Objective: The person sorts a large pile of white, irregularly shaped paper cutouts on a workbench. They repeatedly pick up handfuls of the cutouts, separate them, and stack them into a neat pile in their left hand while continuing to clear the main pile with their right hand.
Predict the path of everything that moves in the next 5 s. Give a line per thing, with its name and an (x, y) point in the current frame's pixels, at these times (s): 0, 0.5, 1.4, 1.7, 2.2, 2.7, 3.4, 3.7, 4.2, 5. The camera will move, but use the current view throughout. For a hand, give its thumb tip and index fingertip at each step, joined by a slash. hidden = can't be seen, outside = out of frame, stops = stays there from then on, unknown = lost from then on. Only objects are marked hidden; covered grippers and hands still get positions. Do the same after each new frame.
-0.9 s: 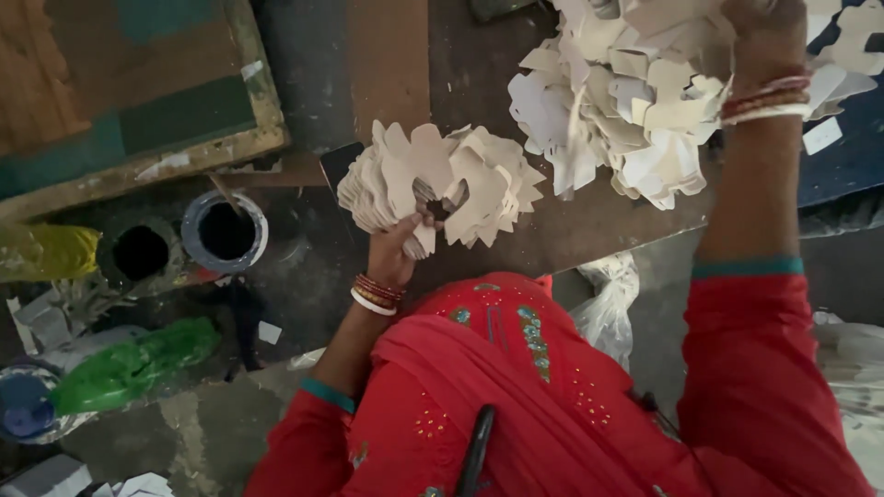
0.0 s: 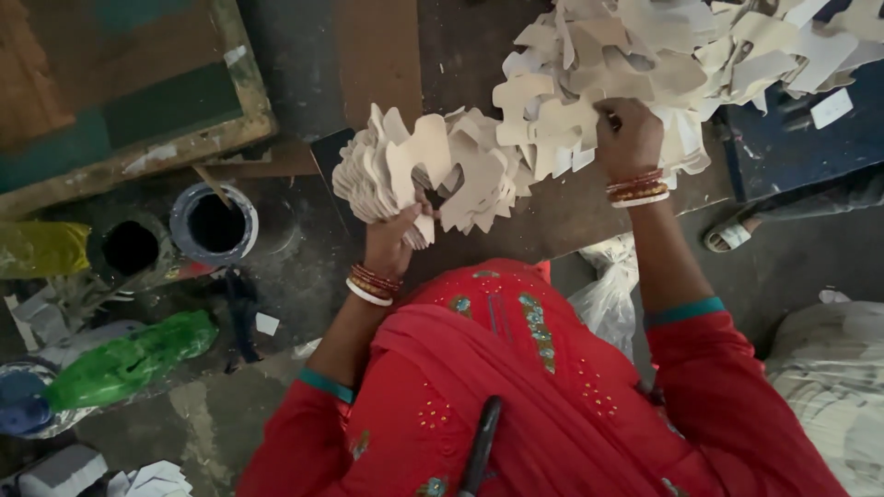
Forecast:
thick fanned stack of paper cutouts: (389, 171) (382, 171) (388, 169) (383, 172) (373, 160) (385, 168) (382, 170) (405, 167) (415, 176) (407, 166)
cream notched paper cutout: (566, 127) (583, 96) (414, 154) (412, 162) (398, 144) (415, 153) (414, 157) hidden hidden hidden
cream notched paper cutout: (519, 105) (519, 105) (526, 137) (533, 133) (468, 140) (471, 154) (471, 154) hidden hidden hidden
cream notched paper cutout: hidden hidden hidden hidden hidden (534, 139) (552, 125) (446, 187) (442, 166) (443, 147)
left hand: (417, 208)/(417, 194) (412, 203)/(415, 191) (425, 207)/(420, 189) (419, 213)/(418, 197) (408, 197)/(405, 178) (419, 208)/(413, 188) (414, 210)/(412, 189) (434, 229)/(439, 211) (445, 224)/(442, 193) (441, 210)/(440, 185)
right hand: (600, 117)/(595, 107) (568, 129)/(564, 108) (509, 108)/(489, 91) (530, 105)/(521, 81) (487, 159)/(483, 140) (525, 159)/(542, 131) (575, 142)/(563, 125) (487, 164)/(478, 150) (462, 167)/(453, 147) (569, 126)/(572, 115)

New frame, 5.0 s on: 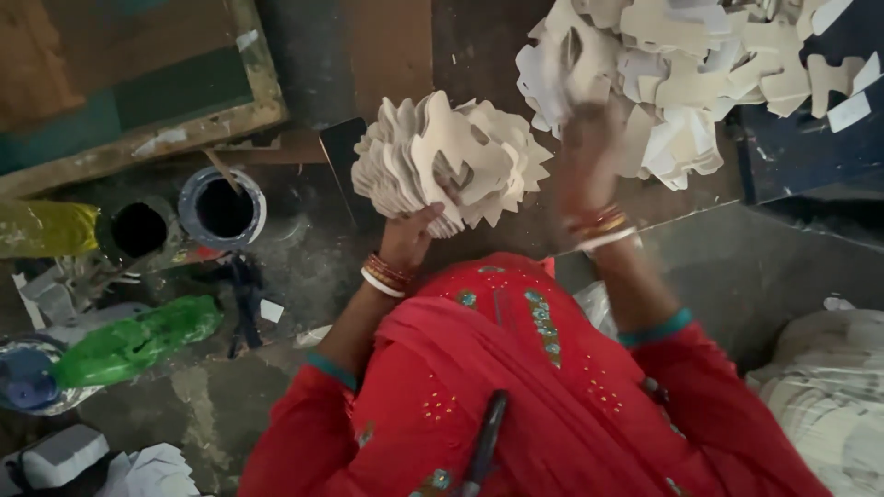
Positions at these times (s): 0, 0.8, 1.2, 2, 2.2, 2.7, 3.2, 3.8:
thick fanned stack of paper cutouts: (405, 163) (393, 159) (375, 152) (375, 169) (402, 181) (443, 186) (430, 178) (348, 170)
cream notched paper cutout: (442, 145) (423, 138) (398, 132) (399, 150) (433, 167) (469, 185) (463, 166) (366, 149)
cream notched paper cutout: hidden (601, 26) (535, 73) (463, 153) (485, 151) (485, 151) (485, 151) hidden
cream notched paper cutout: hidden hidden hidden (581, 126) (581, 126) (571, 99) (587, 105) (476, 136)
left hand: (439, 208)/(438, 183) (431, 206)/(426, 184) (416, 199)/(407, 175) (413, 215)/(406, 193) (434, 231)/(427, 203) (469, 237)/(469, 213) (454, 229)/(448, 202) (383, 209)/(376, 186)
right hand: (570, 126)/(573, 115) (571, 59)/(602, 40) (562, 79)/(563, 63) (483, 167)/(476, 143) (554, 162)/(560, 125) (637, 90)/(619, 86) (612, 111)/(620, 94) (497, 144)/(497, 124)

